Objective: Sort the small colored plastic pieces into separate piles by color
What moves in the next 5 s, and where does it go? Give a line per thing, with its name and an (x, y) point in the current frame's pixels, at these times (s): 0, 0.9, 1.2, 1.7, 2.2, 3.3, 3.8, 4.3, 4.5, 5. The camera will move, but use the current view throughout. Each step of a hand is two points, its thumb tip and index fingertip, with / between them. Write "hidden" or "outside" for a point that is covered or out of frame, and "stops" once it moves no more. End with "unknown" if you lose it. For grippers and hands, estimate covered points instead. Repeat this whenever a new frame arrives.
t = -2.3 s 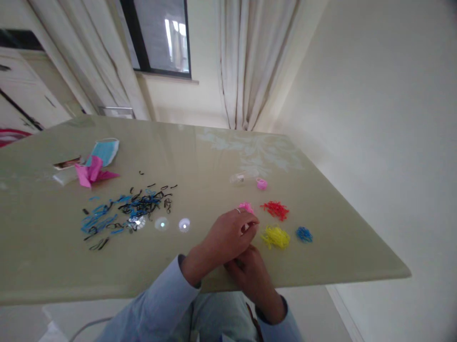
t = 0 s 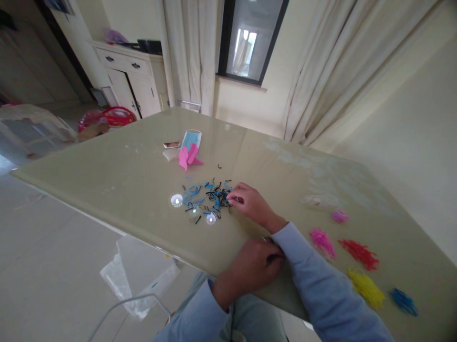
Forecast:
small blue plastic piece: hidden (302, 209) (335, 230) (413, 269) (454, 310) hidden hidden hidden hidden hidden
small blue plastic piece: hidden hidden hidden hidden hidden hidden hidden hidden (211, 209) (259, 213)
left hand: (279, 259)/(289, 264) (280, 256)/(284, 261) (281, 255)/(283, 259) (282, 255)/(279, 257) (280, 257)/(277, 255) (257, 236)/(255, 236) (202, 211)/(202, 209) (203, 212)/(204, 214) (211, 212)/(210, 214) (259, 217)/(258, 222)
right hand: (230, 200)/(227, 201) (310, 218)/(308, 215) (345, 239)/(340, 238) (434, 280)/(416, 281) outside (350, 298)/(343, 290) (312, 284)/(308, 274) stops

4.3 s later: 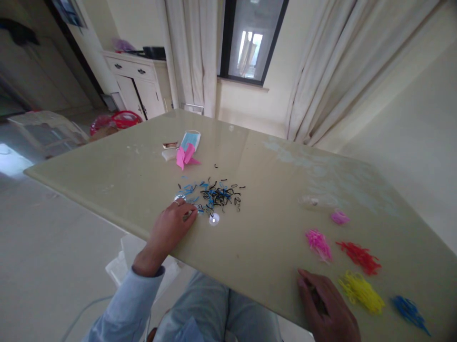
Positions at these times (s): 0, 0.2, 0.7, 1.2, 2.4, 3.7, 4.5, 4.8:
small blue plastic piece: hidden (202, 207) (248, 211) (290, 215) hidden hidden hidden hidden
left hand: (196, 209)/(198, 213) (201, 209)/(201, 212) (247, 214)/(247, 220) (290, 220)/(287, 224) (419, 303)/(411, 306) (263, 249)/(267, 251) (260, 248)/(264, 252) (259, 246)/(263, 252)
right hand: (301, 284)/(298, 273) (300, 284)/(297, 274) (303, 284)/(297, 277) (306, 286)/(297, 279) (297, 284)/(290, 272) (281, 244)/(276, 240) (232, 199)/(230, 200) (232, 197)/(231, 201)

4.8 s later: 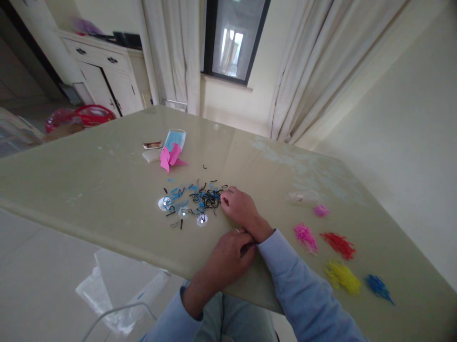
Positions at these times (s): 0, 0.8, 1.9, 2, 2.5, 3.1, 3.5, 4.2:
small blue plastic piece: hidden hidden hidden hidden hidden hidden (237, 207) (308, 218)
right hand: (223, 199)/(222, 202) (223, 198)/(222, 202) (220, 200)/(221, 204) (220, 199)/(220, 202) (220, 201)/(219, 202) (223, 201)/(221, 203) (241, 210)/(241, 209) (313, 226)/(311, 231)

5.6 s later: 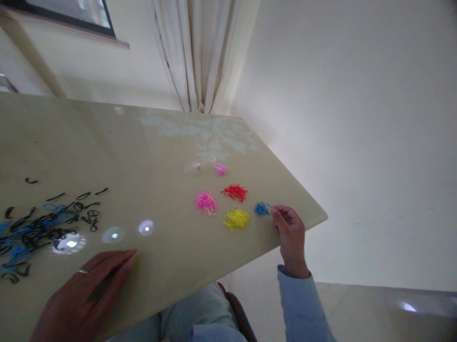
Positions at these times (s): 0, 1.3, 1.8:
left hand: (124, 269)/(131, 254) outside/(7, 275) outside
right hand: (272, 208)/(274, 209) (165, 259)/(162, 251) (171, 257)/(169, 248)

